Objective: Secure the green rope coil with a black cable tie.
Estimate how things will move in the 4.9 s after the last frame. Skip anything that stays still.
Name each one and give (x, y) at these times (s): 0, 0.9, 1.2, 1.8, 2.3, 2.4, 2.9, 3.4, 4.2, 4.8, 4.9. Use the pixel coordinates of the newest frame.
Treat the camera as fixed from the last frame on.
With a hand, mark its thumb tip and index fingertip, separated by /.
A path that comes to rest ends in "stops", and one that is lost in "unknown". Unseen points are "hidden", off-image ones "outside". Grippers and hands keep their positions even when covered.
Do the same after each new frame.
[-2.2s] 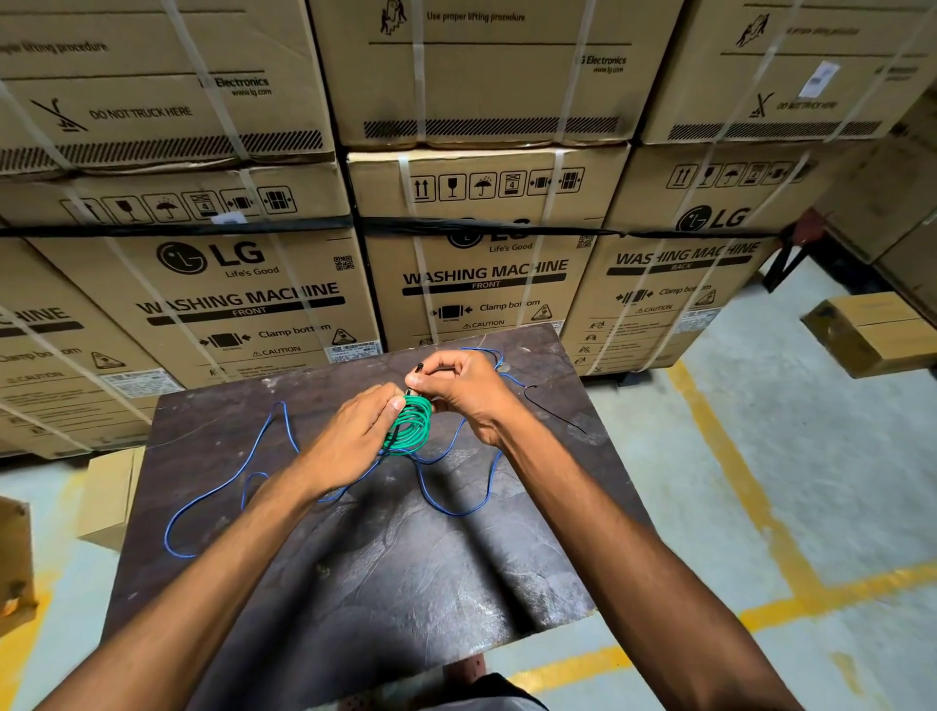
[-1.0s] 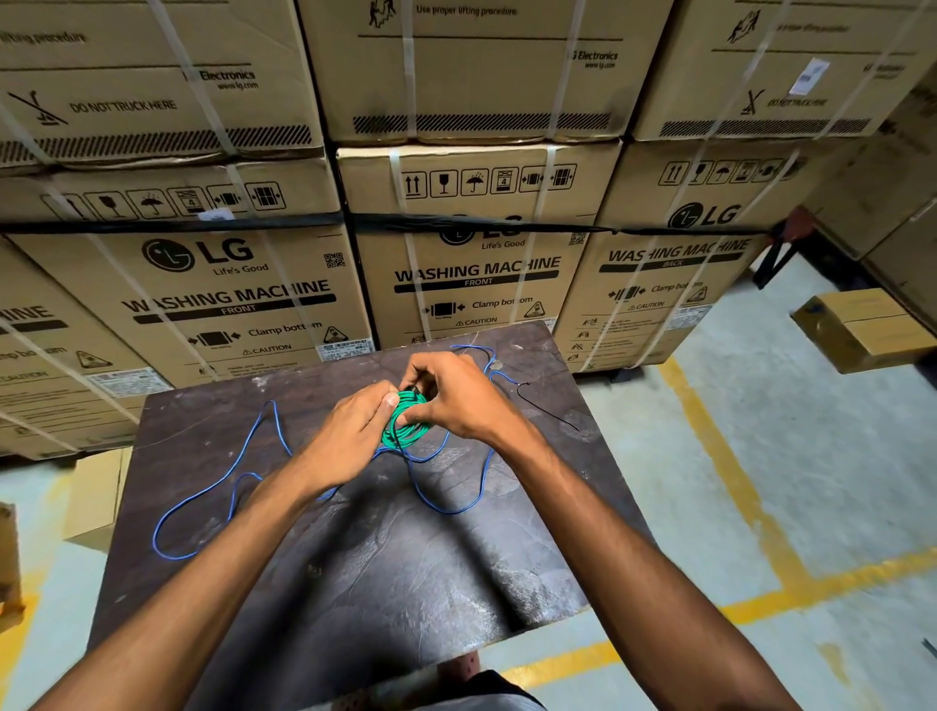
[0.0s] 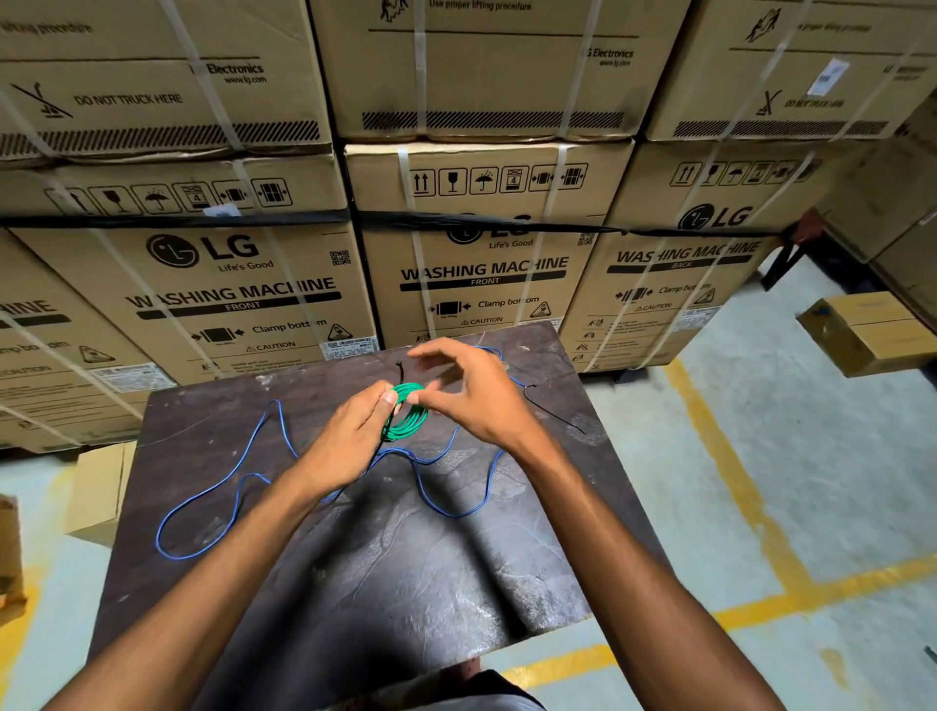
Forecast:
green rope coil: (406, 412) (388, 384) (384, 392) (391, 406) (395, 412) (395, 414) (398, 419) (399, 421) (396, 410) stops
black cable tie: (398, 393) (378, 379) (378, 374) (382, 372) (386, 375) (387, 375) (392, 376) (395, 378) (388, 376) stops
left hand: (394, 392)/(386, 419) (376, 383)/(372, 411) (374, 383)/(371, 411) (376, 385)/(372, 407) (377, 390)/(375, 410) (379, 391)/(377, 411) (383, 395)/(379, 418) (387, 399)/(384, 420) (382, 392)/(378, 412) (374, 390)/(373, 410) (374, 391)/(373, 410)
right hand: (415, 395)/(414, 362) (378, 414)/(380, 406) (381, 409)/(381, 404) (389, 390)/(381, 394) (393, 396)/(385, 397) (390, 394)/(381, 396) (394, 389)/(390, 388) (397, 393)/(402, 358) (404, 383)/(406, 375) (392, 393)/(393, 385) (392, 394)/(393, 386)

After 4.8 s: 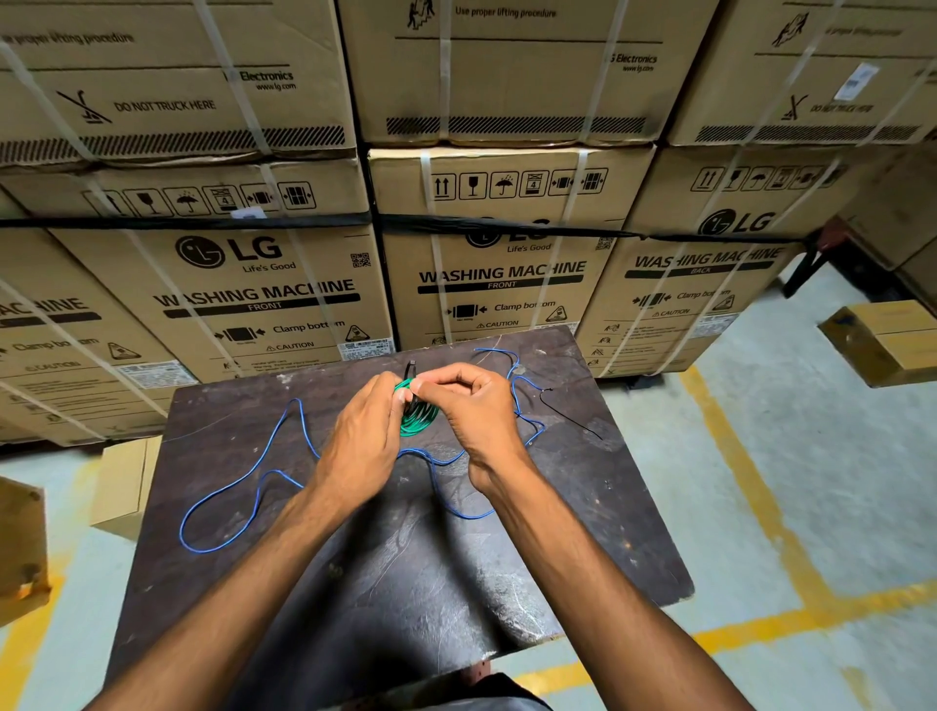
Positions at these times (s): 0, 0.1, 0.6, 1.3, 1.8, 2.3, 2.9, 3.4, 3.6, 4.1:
green rope coil: (417, 412) (418, 412) (419, 416) (424, 420) (427, 421) (427, 424) (427, 424) (428, 427) stops
black cable tie: (408, 375) (409, 375) (412, 377) (415, 382) (421, 378) (420, 382) (420, 389) (421, 387) (421, 406) (429, 403)
left hand: (398, 390)/(397, 410) (398, 391)/(396, 410) (402, 396)/(401, 411) (409, 398)/(405, 418) (412, 400)/(406, 422) (412, 402)/(406, 424) (411, 403)/(406, 425) (412, 404)/(407, 425) (413, 405)/(407, 426) (417, 416)/(405, 436)
right hand: (416, 393)/(417, 385) (416, 394)/(418, 386) (418, 390)/(419, 383) (424, 386)/(422, 365) (423, 387)/(426, 373) (426, 387)/(427, 371) (429, 389)/(431, 383) (422, 397)/(429, 387) (424, 399)/(429, 386) (441, 398)/(440, 396)

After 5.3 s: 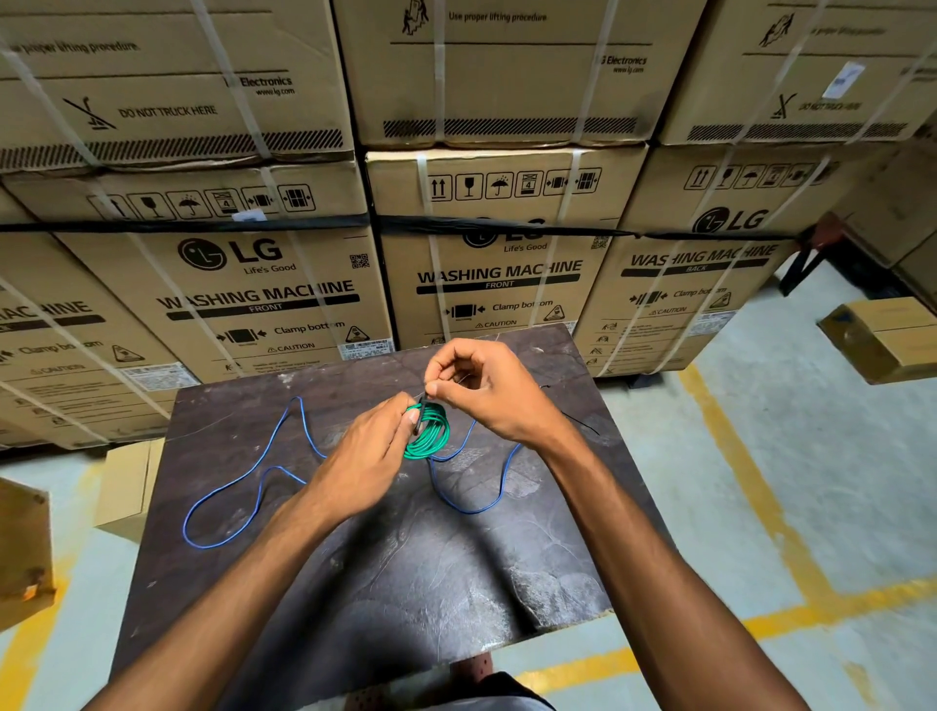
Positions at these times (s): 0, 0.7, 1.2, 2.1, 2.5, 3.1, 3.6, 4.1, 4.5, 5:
green rope coil: (426, 431) (426, 432) (419, 445) (421, 442) (422, 432) (423, 414) (429, 420) (424, 403) (411, 393) (410, 377)
black cable tie: (423, 400) (426, 405) (430, 419) (429, 412) (441, 394) (444, 386) (449, 389) (465, 367) (454, 354) (439, 348)
left hand: (415, 412)/(405, 433) (417, 412)/(409, 433) (416, 426)/(411, 448) (414, 426)/(417, 438) (414, 416)/(408, 440) (409, 402)/(414, 420) (415, 400)/(438, 404) (409, 399)/(434, 395) (401, 387)/(425, 390) (400, 372)/(420, 368)
right hand: (437, 388)/(433, 386) (437, 386)/(441, 394) (442, 410)/(437, 410) (442, 400)/(444, 402) (461, 377)/(461, 379) (458, 373)/(458, 374) (454, 380)/(458, 381) (485, 360)/(485, 356) (485, 324)/(487, 325) (421, 374)/(431, 370)

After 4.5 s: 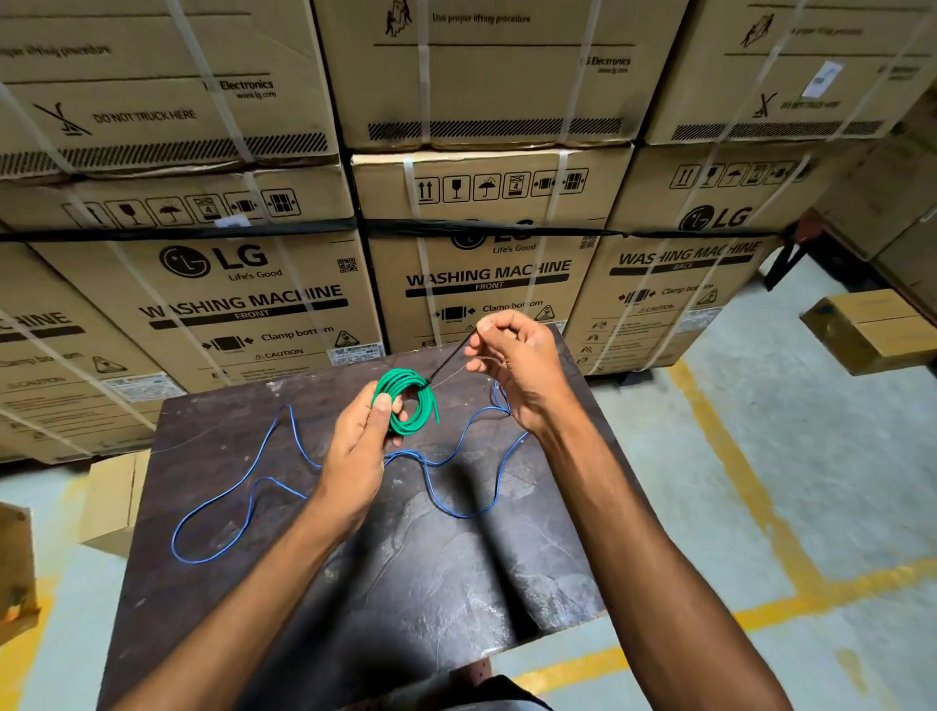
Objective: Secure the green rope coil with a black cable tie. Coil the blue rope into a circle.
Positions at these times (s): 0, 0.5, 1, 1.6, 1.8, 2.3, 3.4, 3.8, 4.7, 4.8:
green rope coil: (404, 402) (402, 384) (422, 381) (438, 413) (445, 420) (483, 432) (609, 467) (600, 489) (613, 491) (615, 492)
black cable tie: (447, 361) (431, 356) (438, 344) (451, 356) (459, 358) (492, 397) (591, 457) (573, 512) (580, 524) (580, 524)
left hand: (393, 396)/(418, 398) (392, 380)/(412, 375) (421, 372)/(423, 355) (437, 399)/(441, 381) (441, 407)/(445, 387) (474, 422)/(478, 406) (564, 492)/(561, 477) (563, 501)/(567, 478) (507, 447)/(506, 443) (512, 449)/(513, 451)
right hand: (478, 329)/(479, 330) (414, 381)/(424, 377) (428, 379)/(436, 369) (446, 371)/(451, 372) (451, 380)/(456, 380) (495, 420)/(504, 417) (607, 486)/(603, 481) (606, 518)/(594, 508) (540, 439)/(531, 418) (532, 438)/(521, 423)

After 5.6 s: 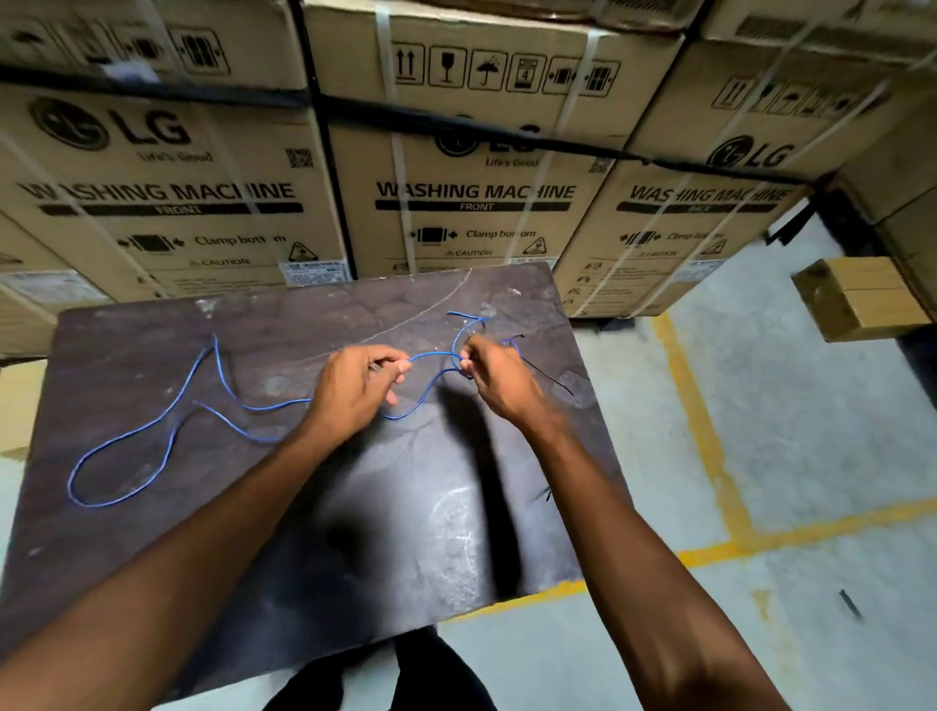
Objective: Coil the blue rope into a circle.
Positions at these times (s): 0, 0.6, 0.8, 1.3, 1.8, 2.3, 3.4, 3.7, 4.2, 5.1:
blue rope: (384, 410) (280, 421) (247, 422) (260, 451) (229, 459) (213, 471) (166, 433) (215, 407) (116, 452) (42, 447)
left hand: (401, 365)/(408, 369) (145, 332)/(157, 333) (95, 332)/(109, 335) (241, 323)/(265, 315) (117, 206)/(148, 239) (118, 151)/(161, 183) outside outside/(3, 90) outside/(21, 224) (1, 162)/(88, 186)
right hand: (473, 364)/(468, 368) (417, 351)/(424, 362) (393, 330)/(391, 359) (281, 306)/(275, 352) (283, 259)/(275, 306) (153, 234)/(128, 266) (31, 199)/outside outside (57, 108)/(9, 107) outside

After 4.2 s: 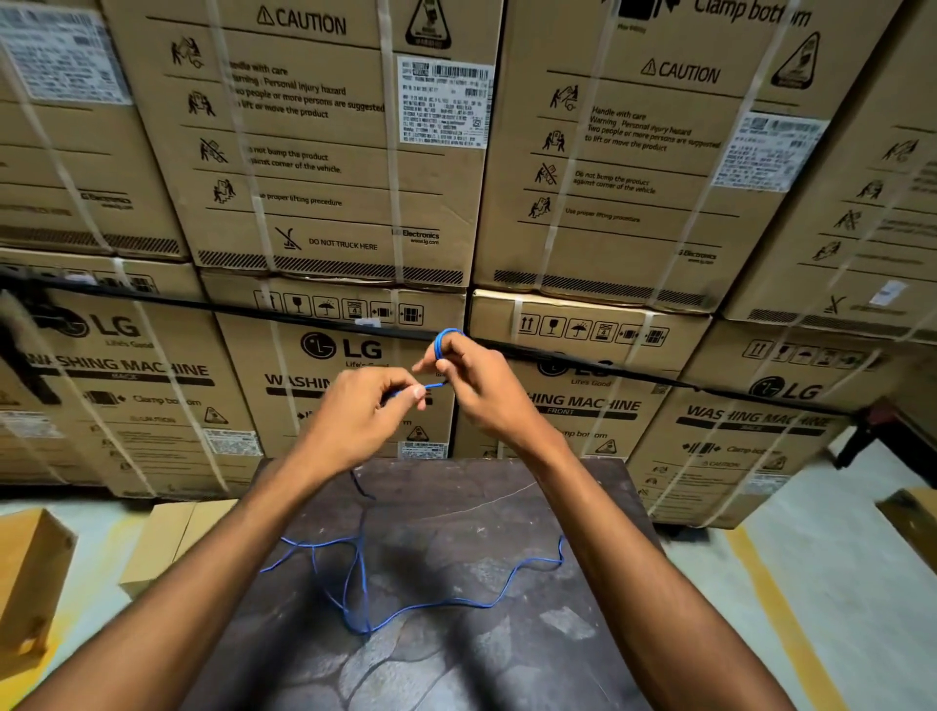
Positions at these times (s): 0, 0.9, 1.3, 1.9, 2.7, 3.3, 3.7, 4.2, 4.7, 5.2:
blue rope: (360, 545) (335, 530) (331, 531) (384, 506) (408, 536) (398, 547) (313, 533) (422, 318) (437, 322) (406, 357)
left hand: (420, 389)/(425, 406) (427, 382)/(449, 392) (420, 371)/(422, 380) (410, 349)/(429, 364) (391, 312)/(390, 318) (421, 385)/(442, 386) (390, 352)/(386, 366) (392, 346)/(409, 368) (398, 367)/(407, 391) (386, 305)/(391, 323)
right hand: (445, 362)/(431, 362) (444, 313)/(427, 300) (434, 360)/(417, 350) (444, 308)/(425, 291) (425, 367)/(403, 366) (442, 304)/(426, 292) (425, 380)/(416, 387) (429, 309)/(404, 306) (437, 338)/(430, 345) (411, 353)/(385, 355)

